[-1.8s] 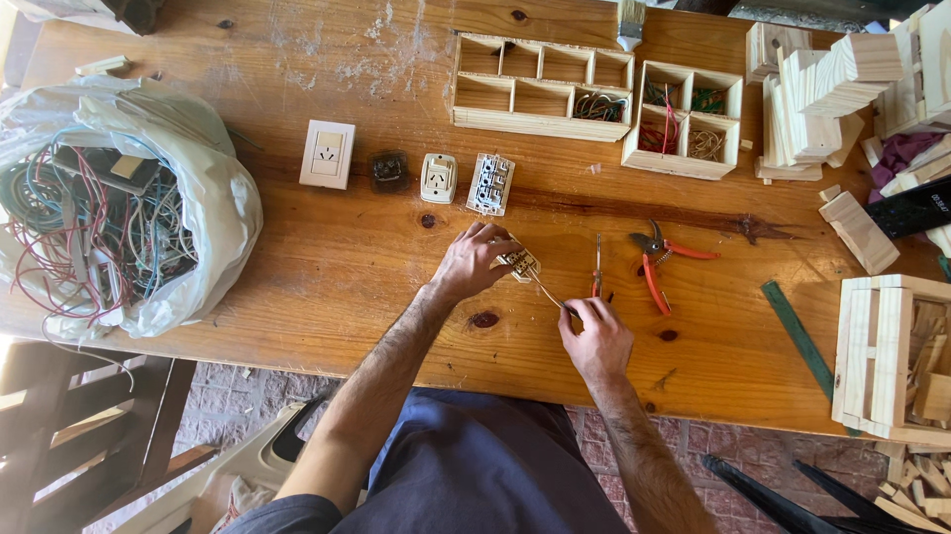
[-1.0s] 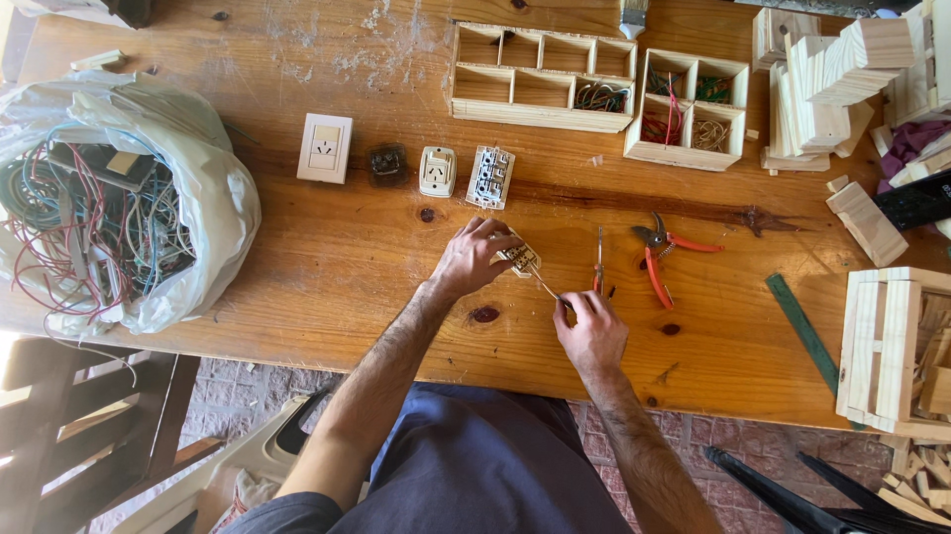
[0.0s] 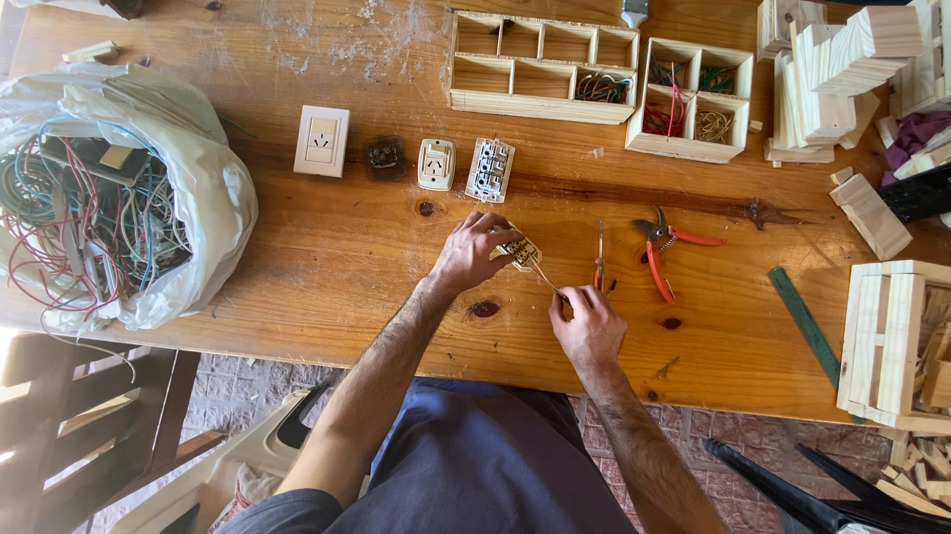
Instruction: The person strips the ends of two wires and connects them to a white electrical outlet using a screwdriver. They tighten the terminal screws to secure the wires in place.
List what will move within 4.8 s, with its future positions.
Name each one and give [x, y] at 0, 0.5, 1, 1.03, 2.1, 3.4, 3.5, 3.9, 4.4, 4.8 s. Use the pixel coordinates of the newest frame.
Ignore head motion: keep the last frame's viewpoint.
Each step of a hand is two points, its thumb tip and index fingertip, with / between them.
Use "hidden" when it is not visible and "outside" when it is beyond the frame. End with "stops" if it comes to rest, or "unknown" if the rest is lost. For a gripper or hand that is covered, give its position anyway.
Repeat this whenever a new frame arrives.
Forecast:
cream electrical outlet with exposed terminals: [519, 249] [517, 254] [518, 262] [518, 262] [514, 264] [521, 270] stops
short white wire: [550, 283] [554, 285] [555, 282] [555, 281] [604, 263] hidden hidden hidden hidden hidden
left hand: [512, 259]/[521, 238] [512, 265]/[515, 243] [514, 273]/[513, 249] [514, 273]/[513, 250] [522, 279]/[521, 252] [520, 288]/[520, 254] stops
right hand: [561, 298]/[561, 294] [567, 292]/[562, 284] [565, 283]/[562, 280] [563, 283]/[560, 280] [543, 279]/[543, 279] [550, 283]/[550, 285] stops

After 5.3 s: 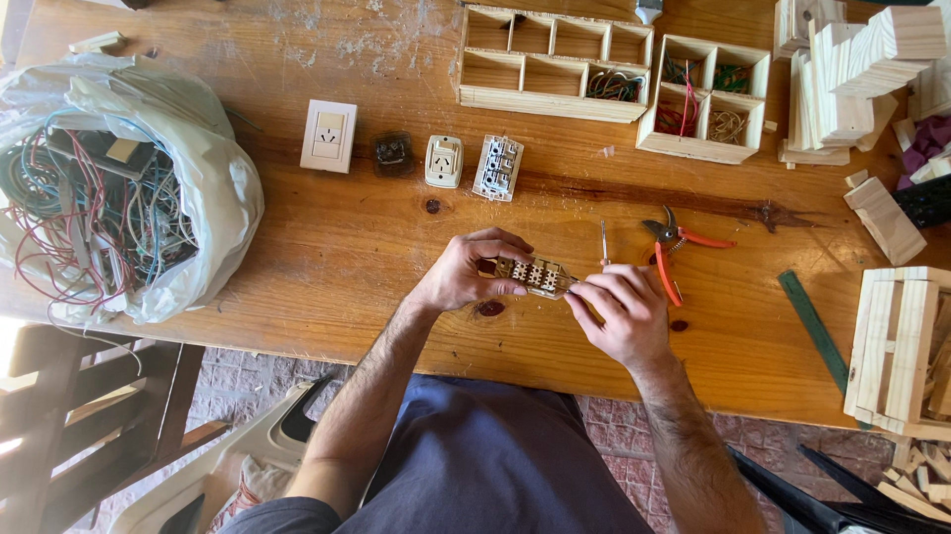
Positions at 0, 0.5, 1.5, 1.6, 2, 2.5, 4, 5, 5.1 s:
short white wire: hidden [596, 266] [599, 265] [598, 264] [606, 262] [604, 255] [580, 269] [539, 338] [539, 332]
short blue wire: hidden hidden hidden hidden hidden [570, 287] [555, 287] [554, 338] [542, 344]
left hand: [527, 294]/[529, 260] [532, 291]/[537, 262] [531, 291]/[532, 263] [530, 292]/[532, 264] [529, 292]/[530, 262] [529, 290]/[528, 261] [520, 292]/[518, 263] [514, 273]/[521, 267] [513, 270]/[516, 265]
right hand: [566, 288]/[571, 285] [574, 287]/[571, 290] [571, 287]/[569, 288] [570, 285]/[569, 285] [572, 283]/[571, 283] [571, 285]/[579, 273] [559, 289]/[564, 281] [529, 297]/[532, 255] [524, 296]/[527, 261]

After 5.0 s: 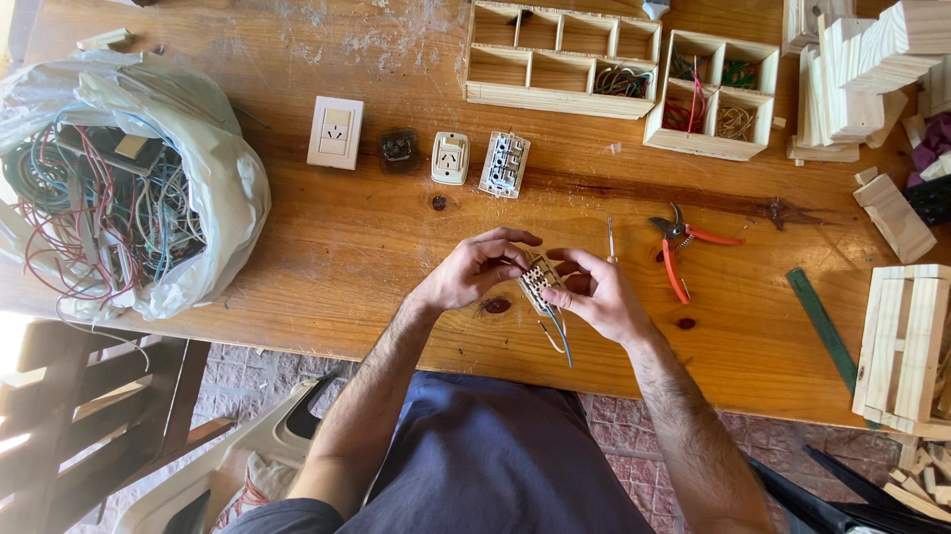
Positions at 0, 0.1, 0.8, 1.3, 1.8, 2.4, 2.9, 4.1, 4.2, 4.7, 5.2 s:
cream electrical outlet with exposed terminals: [541, 282] [537, 282] [536, 264] [537, 264] [539, 263] [539, 263] [539, 263] [550, 257] [545, 254] [537, 247] [533, 245]
red-handled screwdriver: [612, 251] [612, 251] [612, 251] [612, 251] [612, 251] [606, 257] [628, 277] [590, 255] [596, 258] [597, 278] [592, 279]
short blue wire: [563, 335] [551, 342] [515, 314] [524, 315] [520, 318] [519, 319] [521, 316] [522, 316] [523, 311] [515, 307] [516, 308]
left hand: [524, 270]/[530, 264] [522, 267]/[526, 262] [524, 248]/[525, 244] [524, 247]/[526, 241] [524, 251]/[522, 237] [522, 296]/[516, 291] [530, 284]/[508, 236] [557, 287]/[546, 241] [556, 284]/[539, 238] [544, 273]/[528, 239] [542, 274]/[520, 244]
right hand: [538, 294]/[541, 252] [532, 294]/[535, 258] [529, 273]/[549, 252] [553, 269]/[567, 256] [555, 259]/[557, 242] [598, 275]/[597, 268] [637, 293]/[640, 278] [568, 270]/[574, 258] [585, 271]/[588, 260] [591, 292]/[599, 274] [587, 294]/[593, 276]

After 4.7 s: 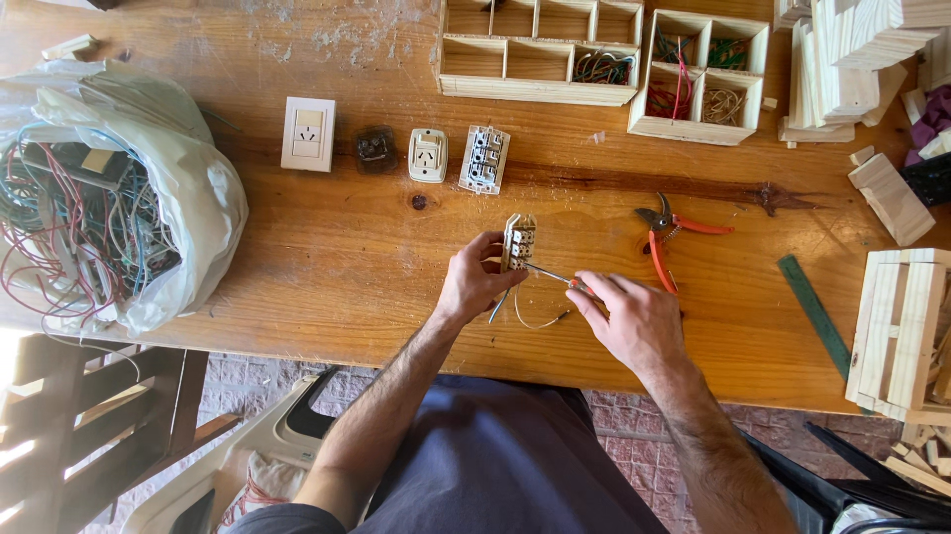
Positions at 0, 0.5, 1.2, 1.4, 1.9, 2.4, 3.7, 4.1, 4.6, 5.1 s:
cream electrical outlet with exposed terminals: [519, 245] [514, 244] [509, 247] [509, 250] [510, 247] [507, 249] [497, 244] [504, 244] [505, 262] [504, 273]
left hand: [526, 272]/[510, 236] [523, 273]/[500, 243] [519, 276]/[495, 248] [520, 280]/[498, 249] [518, 279]/[498, 248] [514, 279]/[495, 249] [508, 262]/[485, 253] [506, 270]/[495, 236] [513, 280]/[497, 257] [513, 291]/[510, 258]
right hand: [570, 293]/[578, 274] [566, 296]/[572, 277] [569, 287]/[567, 271] [572, 286]/[571, 271] [561, 289]/[574, 272] [556, 283]/[572, 282] [548, 283]/[565, 283] [548, 285]/[564, 276] [549, 277]/[565, 273] [559, 291]/[570, 270]

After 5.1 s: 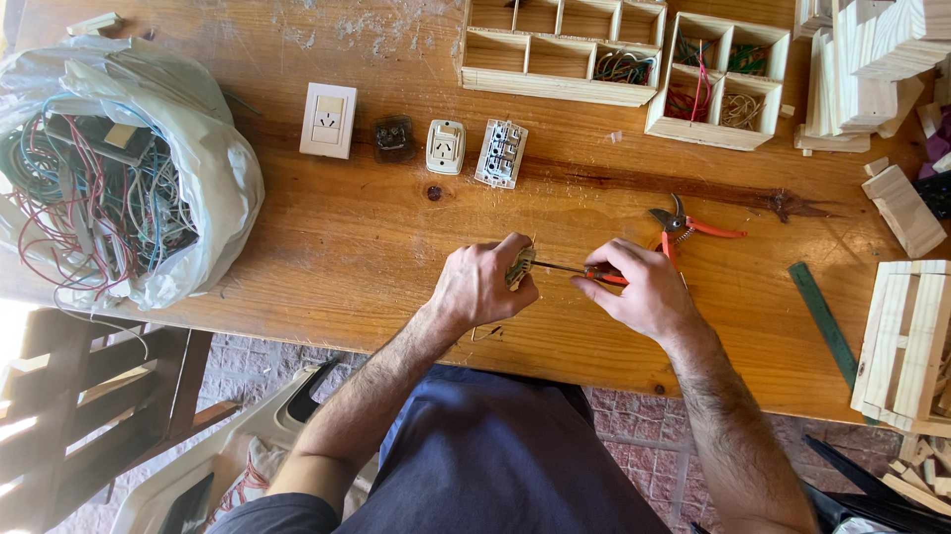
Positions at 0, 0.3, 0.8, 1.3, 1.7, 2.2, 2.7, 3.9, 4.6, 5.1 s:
right hand: [575, 283]/[586, 263] [579, 286]/[590, 271] [571, 303]/[588, 270] [579, 284]/[588, 280] [574, 291]/[590, 275] [574, 290]/[591, 276] [575, 291]/[594, 276] [578, 287]/[593, 283] [571, 291]/[589, 287] [569, 285]/[581, 285]

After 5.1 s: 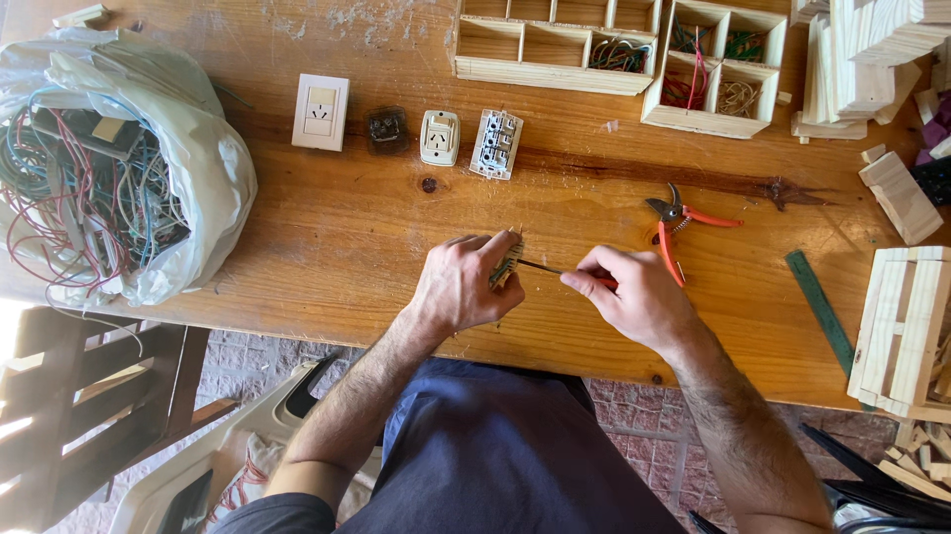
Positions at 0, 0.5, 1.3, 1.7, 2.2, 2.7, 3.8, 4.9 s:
cream electrical outlet with exposed terminals: [507, 263] [506, 263] [498, 261] stops
red-handled screwdriver: [574, 274] [571, 272] [563, 270] [566, 271] [563, 273] [561, 271] [552, 265] [559, 270]
short white wire: hidden [461, 328] [457, 332] [456, 329] [449, 329] [445, 326] [439, 323] [447, 319]
left hand: [518, 281]/[519, 248] [521, 272]/[516, 249] [514, 270]/[509, 246] [516, 271]/[511, 247] [510, 272]/[505, 249] [508, 269]/[504, 246] [501, 265]/[497, 241] [499, 273]/[505, 239]
right hand: [565, 275]/[578, 275] [560, 275]/[579, 275] [558, 269]/[569, 279] [554, 278]/[570, 268] [555, 287]/[566, 263] [540, 289]/[563, 259] [546, 259]/[558, 274] [541, 286]/[560, 263]

